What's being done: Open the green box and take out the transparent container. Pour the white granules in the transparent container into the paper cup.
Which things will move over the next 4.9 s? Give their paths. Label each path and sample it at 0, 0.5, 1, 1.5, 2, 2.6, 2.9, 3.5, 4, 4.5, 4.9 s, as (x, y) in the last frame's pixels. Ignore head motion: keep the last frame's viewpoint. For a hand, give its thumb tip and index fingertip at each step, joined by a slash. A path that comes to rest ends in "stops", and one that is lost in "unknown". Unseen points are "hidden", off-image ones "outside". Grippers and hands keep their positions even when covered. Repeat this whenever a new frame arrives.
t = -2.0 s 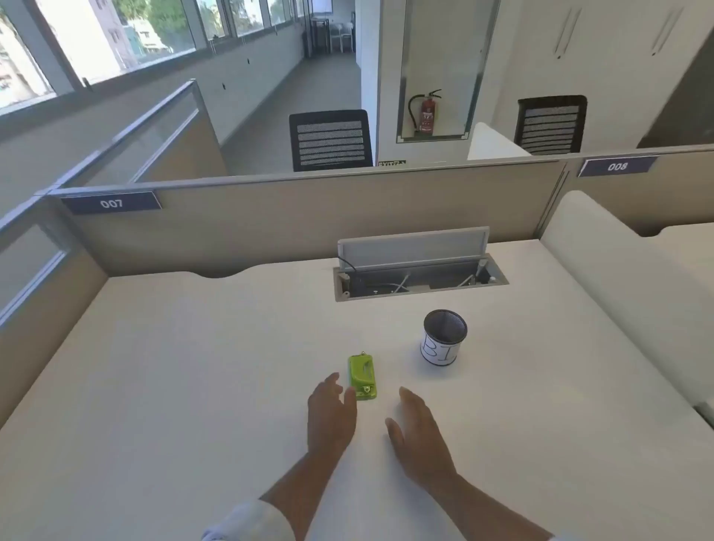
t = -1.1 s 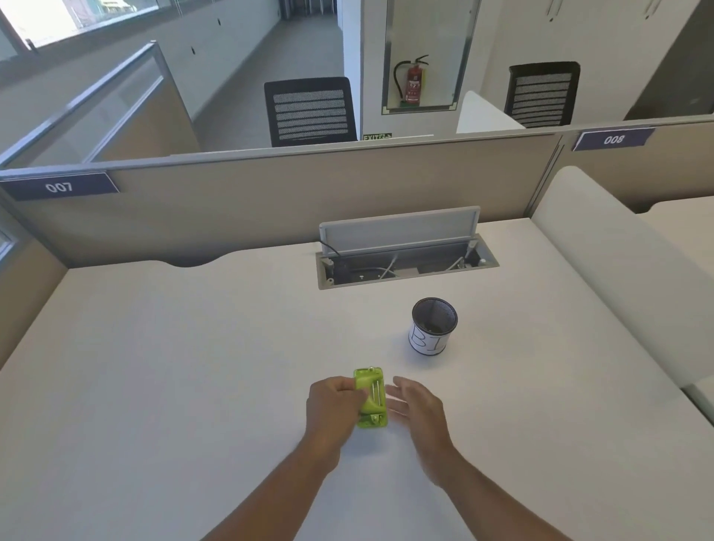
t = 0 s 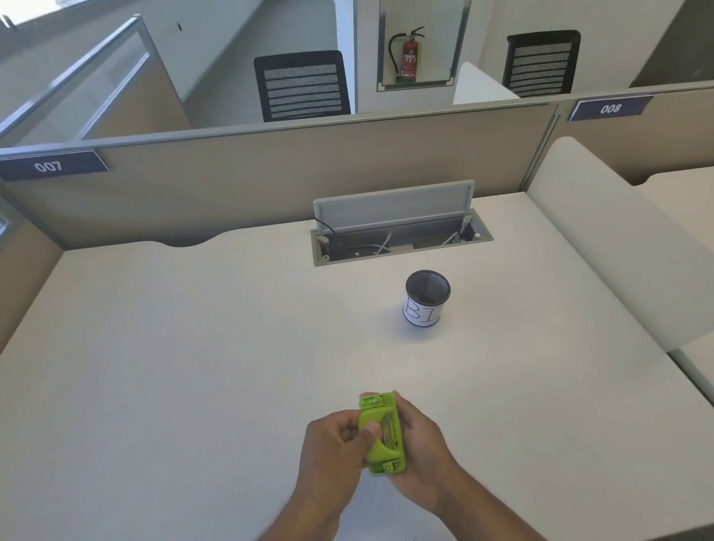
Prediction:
green plastic box (hole punch): (382, 433) (365, 413) (325, 400) (313, 370) (306, 365) (299, 362) stops
transparent plastic container: hidden (391, 423) (396, 417) (407, 411) (413, 405) (433, 381) (441, 340) (434, 264) (425, 265) (425, 273) (426, 276)
left hand: (373, 426)/(386, 429) (349, 404)/(372, 399) (327, 383)/(330, 380) (318, 356)/(312, 355) (308, 353)/(307, 365) (367, 335)/(373, 335) (420, 329)/(431, 336) (417, 263)/(421, 268) (409, 263)/(418, 266) (411, 266)/(411, 267) (411, 269)/(412, 269)
right hand: (388, 393)/(356, 401) (391, 385)/(355, 391) (401, 376)/(371, 384) (410, 373)/(381, 379) (412, 372)/(386, 374) (438, 349)/(412, 356) (450, 314)/(425, 322) (463, 240)/(443, 254) (458, 268)/(451, 263) (451, 282)/(450, 267) (445, 285)/(444, 270)

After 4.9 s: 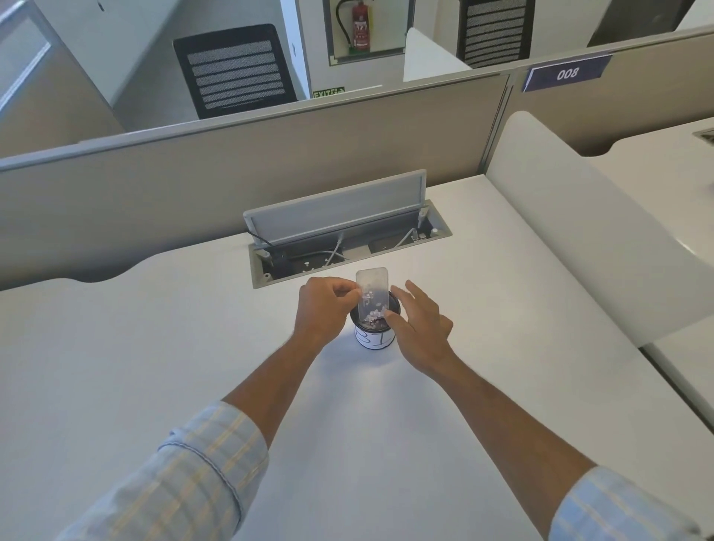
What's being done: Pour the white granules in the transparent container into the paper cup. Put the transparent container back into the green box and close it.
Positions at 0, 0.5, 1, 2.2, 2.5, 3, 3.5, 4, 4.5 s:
transparent plastic container: (373, 296) (373, 296) (375, 297) (380, 302) (378, 307) (358, 289) (346, 358) (337, 457) (331, 459)
left hand: (353, 290)/(356, 288) (352, 292)/(355, 289) (353, 294)/(358, 293) (358, 302)/(358, 297) (356, 305)/(355, 300) (341, 297)/(341, 293) (331, 370)/(330, 362) (271, 437)/(272, 433) (255, 483)/(223, 391)
right hand: (389, 310)/(391, 287) (387, 317)/(396, 284) (383, 319)/(398, 282) (379, 327)/(406, 285) (382, 335)/(399, 290) (389, 331)/(417, 287) (372, 348)/(349, 354) (342, 412)/(301, 428) (336, 417)/(298, 433)

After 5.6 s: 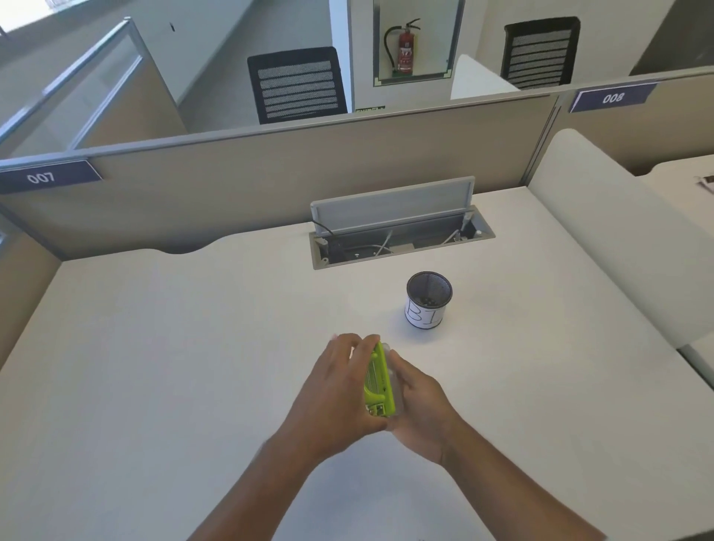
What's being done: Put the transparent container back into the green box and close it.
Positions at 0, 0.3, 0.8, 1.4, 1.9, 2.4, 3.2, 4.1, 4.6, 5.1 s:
green plastic box (hole punch): (377, 383) (381, 383) (382, 387) (379, 389) (373, 392) (368, 400) (354, 388) (350, 362) stops
left hand: (395, 419)/(377, 333) (398, 424)/(379, 334) (397, 424)/(380, 336) (404, 440)/(376, 331) (343, 368)/(361, 368) (346, 370)/(358, 369) (349, 399)/(353, 387) (325, 368)/(317, 353) (327, 388)/(312, 353) (326, 389)/(312, 353)
right hand: (381, 347)/(349, 355) (383, 351)/(350, 355) (382, 354)/(349, 356) (384, 366)/(358, 376) (382, 373)/(362, 385) (378, 377)/(365, 373) (375, 395)/(369, 401) (334, 369)/(358, 366) (349, 367)/(368, 362) (381, 390)/(382, 360)

